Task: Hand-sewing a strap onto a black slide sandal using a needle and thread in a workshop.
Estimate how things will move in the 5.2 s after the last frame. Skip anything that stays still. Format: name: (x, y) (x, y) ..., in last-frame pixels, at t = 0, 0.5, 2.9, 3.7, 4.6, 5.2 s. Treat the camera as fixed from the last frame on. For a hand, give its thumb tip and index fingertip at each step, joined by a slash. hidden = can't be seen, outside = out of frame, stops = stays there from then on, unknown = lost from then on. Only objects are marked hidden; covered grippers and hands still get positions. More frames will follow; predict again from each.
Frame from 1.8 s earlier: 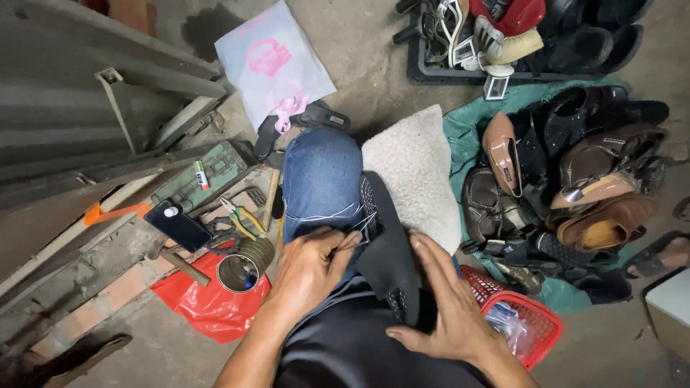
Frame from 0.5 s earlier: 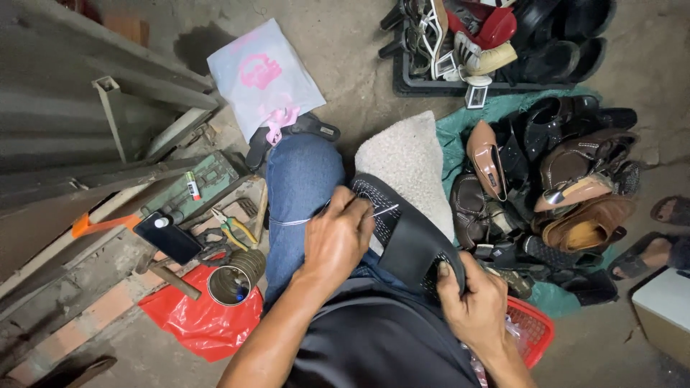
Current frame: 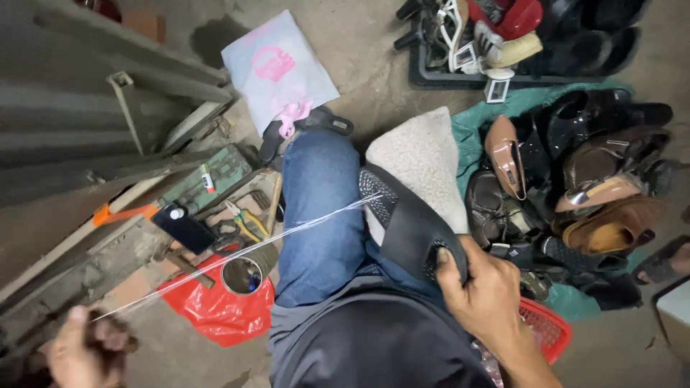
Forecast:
black slide sandal: (412, 228) (398, 242) (380, 249) (397, 249) (454, 225) (460, 225)
sewing awl needle: (99, 317) (299, 260) hidden (375, 234) (404, 215) (405, 213)
white thread: (253, 247) (331, 217) (350, 224) (321, 230) (355, 218) (355, 218)
left hand: (84, 310)/(100, 323) (306, 251)/(310, 237) (331, 253)/(335, 225) (372, 246)/(369, 241) (386, 246)/(401, 221) (383, 244)/(405, 217)
right hand: (445, 255)/(456, 260) (417, 303)/(420, 265) (456, 233)/(462, 222) (411, 318)/(432, 251) (509, 248)/(509, 262) (501, 260)/(489, 240)

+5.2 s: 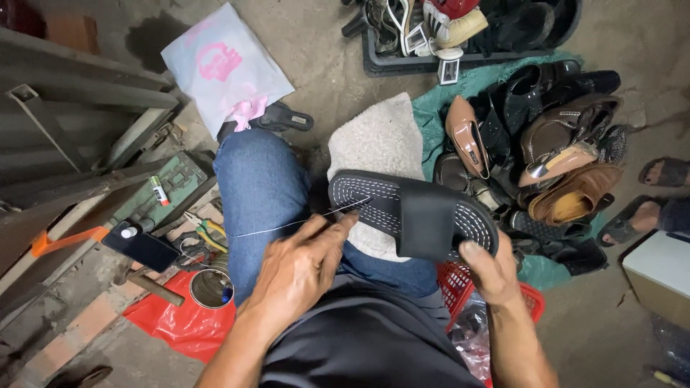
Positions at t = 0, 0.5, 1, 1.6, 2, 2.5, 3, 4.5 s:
black slide sandal: (414, 214) (392, 233) (326, 244) (324, 240) (327, 243) (323, 245) (329, 245) (324, 214)
sewing awl needle: (357, 209) (357, 207) (351, 203) (342, 197) (336, 193) (335, 199) hidden hidden
white thread: (302, 221) (302, 221) (315, 212) (332, 201) (342, 193) (344, 199) hidden (277, 216)
left hand: (337, 244)/(357, 213) (334, 226)/(359, 205) (303, 209)/(310, 208) (302, 197)/(289, 229) (304, 203)/(293, 228) (299, 208)/(289, 233) (302, 214)/(296, 223) (302, 233)/(260, 227)
right hand: (458, 246)/(446, 227) (408, 281)/(417, 224) (329, 303)/(338, 222) (352, 205)/(348, 197) (353, 204)/(342, 193) (356, 199)/(353, 197) (357, 228)/(353, 226) (389, 214)/(377, 216)

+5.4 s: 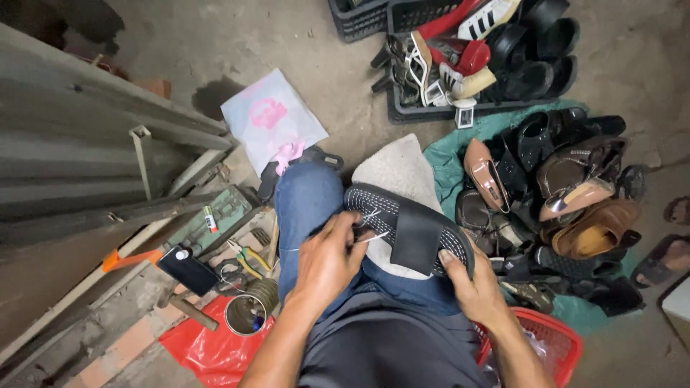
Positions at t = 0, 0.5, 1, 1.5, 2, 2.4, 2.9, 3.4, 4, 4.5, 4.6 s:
black slide sandal: (409, 230) (398, 236) (399, 237) (398, 234) (390, 235) (394, 235) (382, 252) stops
sewing awl needle: (369, 239) (371, 271) (370, 248) (369, 228) (277, 270) outside (213, 340) (314, 270) (350, 264) (371, 255) (368, 253)
white thread: (369, 218) (364, 238) (372, 236) (363, 216) (322, 233) (291, 272) (345, 232) (358, 251) (361, 237) (323, 259) (323, 259)
left hand: (364, 237)/(359, 221) (367, 267)/(360, 273) (371, 223)/(378, 209) (366, 231)/(358, 222) (278, 281)/(282, 272) outside (309, 264)/(302, 234) (313, 277)/(317, 264) (342, 258)/(339, 221) (353, 259)/(366, 231) (350, 261)/(360, 231)
right hand: (446, 251)/(432, 236) (434, 264)/(436, 263) (427, 269)/(437, 282) (432, 265)/(438, 289) (414, 270)/(426, 284) (418, 272)/(437, 288) (389, 305)/(413, 292) (402, 325)/(415, 294) (534, 245)/(511, 264) (434, 293)/(428, 284) (434, 297)/(423, 281)

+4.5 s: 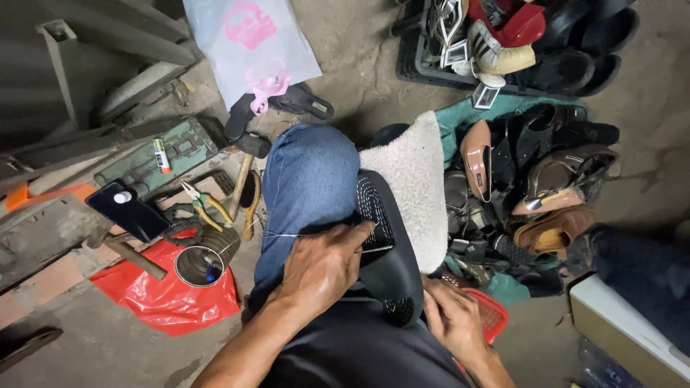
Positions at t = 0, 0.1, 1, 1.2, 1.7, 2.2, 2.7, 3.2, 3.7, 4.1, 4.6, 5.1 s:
black slide sandal: (388, 248) (388, 248) (447, 240) (446, 238) (446, 236) (419, 256) (392, 265) (366, 259) (386, 267) (390, 250) (303, 236) (407, 242)
sewing awl needle: (373, 250) (372, 249) (407, 234) (409, 233) (407, 232) (384, 230) (384, 223) (384, 215) (400, 223) (321, 233) (240, 243) (367, 241)
white thread: (286, 235) (286, 235) (286, 235) (286, 235) (286, 235) (286, 235) (286, 235) (286, 235) (338, 201) (351, 203) (318, 203) (343, 198)
left hand: (351, 249)/(372, 221) (349, 253)/(368, 224) (370, 271)/(395, 242) (375, 268)/(399, 240) (376, 268)/(399, 237) (357, 255)/(382, 231) (350, 229)/(353, 231) (349, 217)/(342, 240) (370, 222)/(355, 250) (360, 209)/(351, 230) (251, 244)/(234, 259) (395, 267)/(350, 245)
right hand: (426, 294)/(421, 282) (428, 300)/(418, 279) (498, 250)/(492, 255) (499, 247)/(492, 250) (500, 246)/(492, 246) (433, 294)/(430, 261) (375, 330)/(402, 247) (420, 240)/(420, 231) (412, 231)/(399, 219) (416, 233)/(412, 195) (407, 240)/(398, 226) (458, 311)/(468, 269)

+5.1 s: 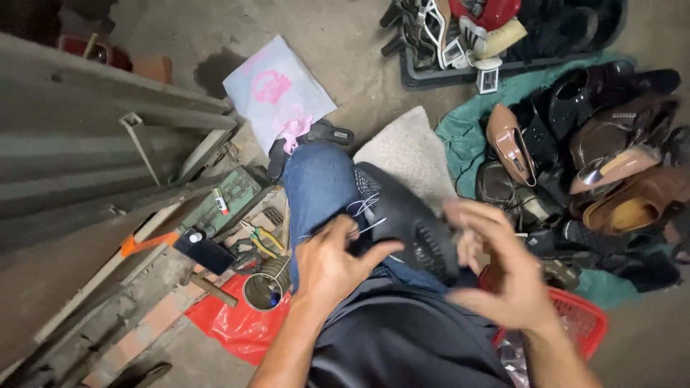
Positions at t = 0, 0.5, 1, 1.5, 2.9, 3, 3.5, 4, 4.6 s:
black slide sandal: (404, 223) (418, 207) (415, 206) (413, 209) (395, 228) (395, 228) (401, 223) (403, 221) (429, 210)
sewing awl needle: (367, 228) (363, 218) (384, 223) (322, 252) (367, 226) (373, 223) (385, 260) (386, 257) (386, 216)
white thread: (363, 205) (369, 197) (374, 198) (363, 212) (314, 244) (461, 201) (304, 244) stops
left hand: (396, 248)/(353, 236) (368, 219)/(366, 219) (377, 215)/(368, 224) (351, 256)/(342, 260) (359, 249)/(364, 225) (363, 246)/(368, 223) (371, 247)/(382, 219) (375, 244)/(387, 217) (368, 256)/(382, 221)
right hand: (457, 276)/(455, 232) (463, 223)/(457, 231) (462, 228)/(473, 254) (454, 237)/(466, 263) (516, 213)/(513, 232) (555, 191)/(556, 205) (459, 283)/(449, 230) (441, 287)/(456, 269) (482, 223)/(471, 231)

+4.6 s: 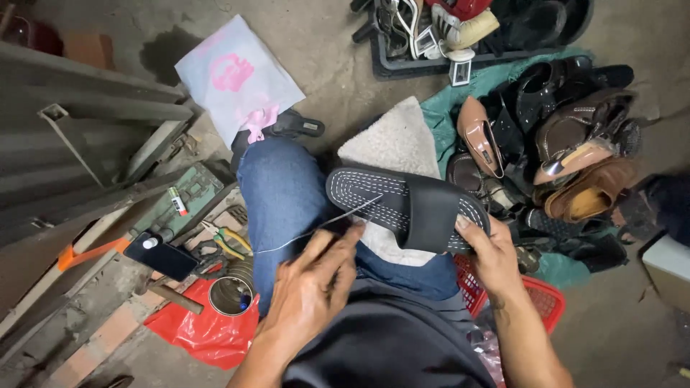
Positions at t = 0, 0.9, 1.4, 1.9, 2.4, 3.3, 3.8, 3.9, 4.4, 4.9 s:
black slide sandal: (408, 209) (393, 226) (357, 247) (347, 253) (357, 249) (329, 237) (399, 206) stops
sewing awl needle: (364, 219) (356, 216) (359, 216) (363, 216) (370, 214) (279, 262) (340, 233) (325, 227) (374, 247) (372, 220)
white thread: (323, 224) (323, 224) (323, 224) (323, 224) (339, 216) (279, 242) (357, 196) (360, 197) (366, 201) (359, 199)
left hand: (345, 263)/(360, 224) (333, 248)/(354, 222) (322, 231)/(333, 219) (328, 223)/(332, 228) (333, 214)/(331, 240) (311, 263)/(285, 256) (371, 241)/(336, 230) (351, 235)/(328, 229) (366, 236)/(365, 242) (364, 212)/(351, 228)
right hand: (460, 221)/(449, 229) (423, 261)/(418, 241) (412, 313)/(406, 245) (392, 240)/(389, 238) (376, 223)/(362, 203) (416, 248)/(401, 257) (435, 215)/(434, 221) (448, 208)/(445, 231) (451, 217)/(455, 245) (446, 225)/(457, 253)

